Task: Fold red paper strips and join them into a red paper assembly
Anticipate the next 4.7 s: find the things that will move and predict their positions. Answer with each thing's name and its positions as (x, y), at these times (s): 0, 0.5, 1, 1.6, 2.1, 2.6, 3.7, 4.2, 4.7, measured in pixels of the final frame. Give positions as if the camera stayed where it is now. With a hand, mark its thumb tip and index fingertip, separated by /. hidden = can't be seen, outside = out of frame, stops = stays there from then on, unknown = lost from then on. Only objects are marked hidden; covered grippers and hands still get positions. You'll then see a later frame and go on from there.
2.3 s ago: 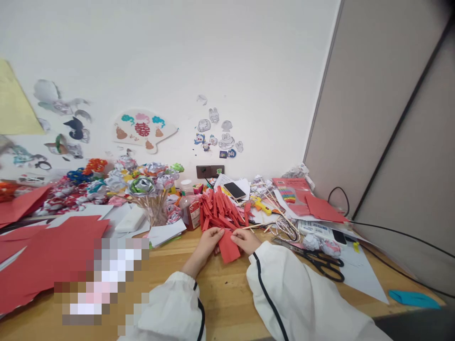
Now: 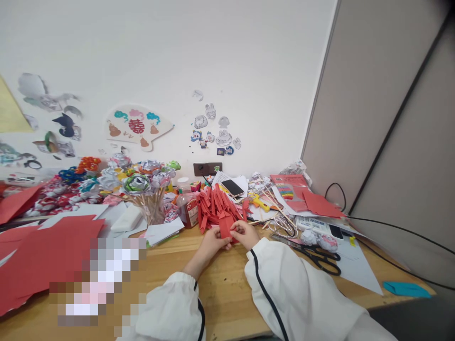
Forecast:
red paper piece with folded corners: (225, 228) (226, 228) (226, 226) (228, 230) (230, 235) (229, 237) (228, 241) stops
left hand: (234, 238)/(233, 232) (233, 237)/(233, 230) (232, 236)/(232, 231) (220, 222)/(219, 221) (225, 234)/(225, 230) (227, 231)/(226, 237) stops
right hand: (232, 233)/(232, 230) (234, 230)/(233, 225) (233, 229)/(236, 230) (236, 228)/(235, 229) (238, 226)/(236, 227) (236, 229)/(234, 231) (232, 232)/(232, 236) stops

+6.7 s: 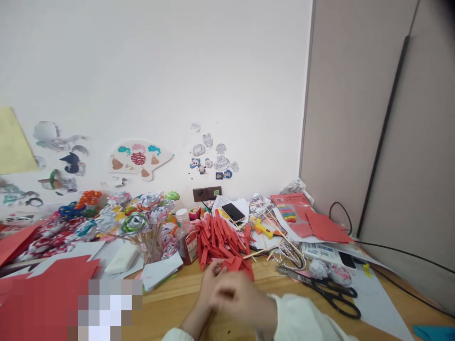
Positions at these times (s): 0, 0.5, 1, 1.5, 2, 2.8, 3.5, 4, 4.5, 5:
red paper piece with folded corners: (222, 275) (230, 278) (234, 278) (233, 279) (236, 280) (238, 280) (238, 281) (240, 282) (233, 264) (234, 268)
left hand: (229, 267)/(228, 263) (228, 265)/(229, 263) (228, 263)/(228, 269) (227, 262)/(228, 267) (230, 265)/(230, 269) (231, 269)/(230, 273) (231, 266)/(230, 273) (233, 267)/(230, 271) (224, 259)/(221, 263) (227, 263)/(228, 270)

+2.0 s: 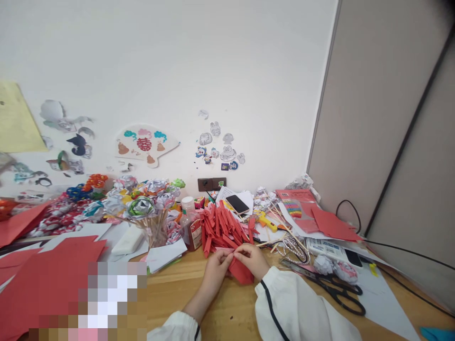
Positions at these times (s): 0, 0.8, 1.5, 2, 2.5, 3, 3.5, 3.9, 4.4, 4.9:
red paper piece with folded corners: (240, 269) (241, 269) (242, 271) (243, 271) (236, 254) (237, 258) (238, 259) (236, 260) (236, 256) (236, 256)
left hand: (235, 255)/(234, 258) (235, 259)/(233, 262) (234, 255)/(233, 262) (236, 256)/(233, 260) (228, 248)/(225, 252) (231, 252)/(231, 259) (231, 251)/(232, 254) (230, 251)/(229, 258) (231, 251)/(233, 249) (230, 250)/(231, 248)
right hand: (237, 253)/(234, 254) (237, 254)/(235, 256) (237, 255)/(235, 256) (239, 254)/(234, 252) (243, 251)/(242, 250) (244, 253)/(241, 251) (245, 253)/(243, 252) (244, 253)/(242, 254) (245, 250)/(242, 247) (244, 248)/(241, 247)

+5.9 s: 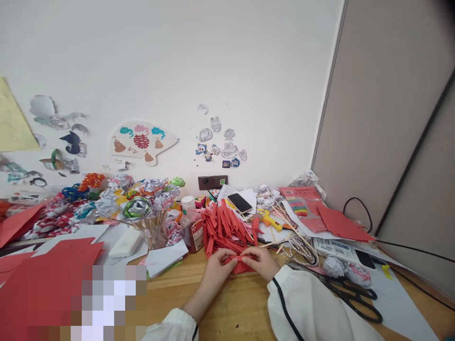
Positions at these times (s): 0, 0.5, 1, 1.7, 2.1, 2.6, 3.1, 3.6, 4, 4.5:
red paper piece with folded corners: (240, 263) (242, 264) (241, 270) (244, 269) (242, 275) (240, 277) (243, 269) (245, 267) (246, 270) (234, 250)
left hand: (239, 258)/(236, 256) (239, 260)/(237, 261) (241, 262)/(239, 269) (240, 261)/(236, 268) (244, 265)/(244, 270) (241, 265)/(239, 272) (242, 261)/(239, 269) (240, 265)/(243, 260) (242, 270)/(244, 271) (238, 256)/(235, 254)
right hand: (244, 257)/(240, 255) (245, 258)/(243, 258) (244, 262)/(241, 262) (251, 259)/(249, 262) (248, 260)/(246, 264) (245, 263)/(243, 265) (249, 254)/(248, 258) (251, 251)/(250, 256) (249, 254)/(247, 259) (242, 262)/(238, 253)

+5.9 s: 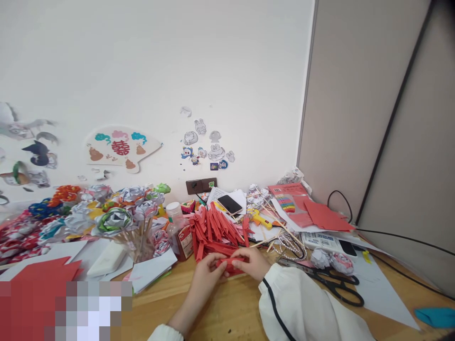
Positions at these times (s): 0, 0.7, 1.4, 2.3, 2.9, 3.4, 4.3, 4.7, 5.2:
red paper piece with folded corners: (230, 263) (233, 266) (229, 265) (230, 259) (227, 258) (213, 253) hidden hidden hidden
flat red paper rectangle: (235, 271) (235, 271) (235, 271) (235, 271) (235, 271) (235, 271) (234, 270) (233, 259) (229, 270)
left hand: (229, 261)/(227, 259) (228, 263)/(225, 265) (226, 262)/(224, 260) (224, 258)/(220, 255) (217, 253)/(220, 247) (220, 253)/(216, 251) (213, 249)/(214, 257) stops
right hand: (235, 261)/(231, 257) (238, 263)/(231, 263) (235, 263)/(230, 261) (239, 258)/(240, 262) (240, 257)/(241, 261) (226, 256)/(229, 264) (229, 265)/(233, 259) (237, 267)/(238, 266) (236, 275)/(239, 275)

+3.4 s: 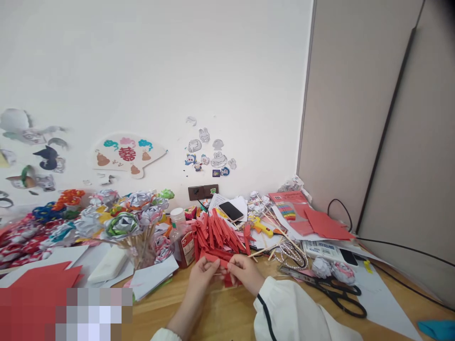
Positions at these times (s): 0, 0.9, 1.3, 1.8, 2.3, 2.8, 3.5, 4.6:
flat red paper rectangle: (230, 280) (236, 278) (235, 267) (230, 279) (230, 288) (233, 285) stops
left hand: (222, 260)/(218, 258) (215, 256)/(215, 265) (216, 257)/(216, 267) (216, 258)/(217, 266) (227, 284)/(233, 266) (213, 269)/(220, 262) (215, 282)/(224, 267) (215, 260)/(216, 255)
right hand: (228, 264)/(230, 272) (230, 273)/(234, 267) (238, 275)/(239, 275) (238, 284)/(241, 283) (238, 292)/(240, 286) (233, 272)/(232, 265) (230, 264)/(226, 260) (231, 257)/(228, 250)

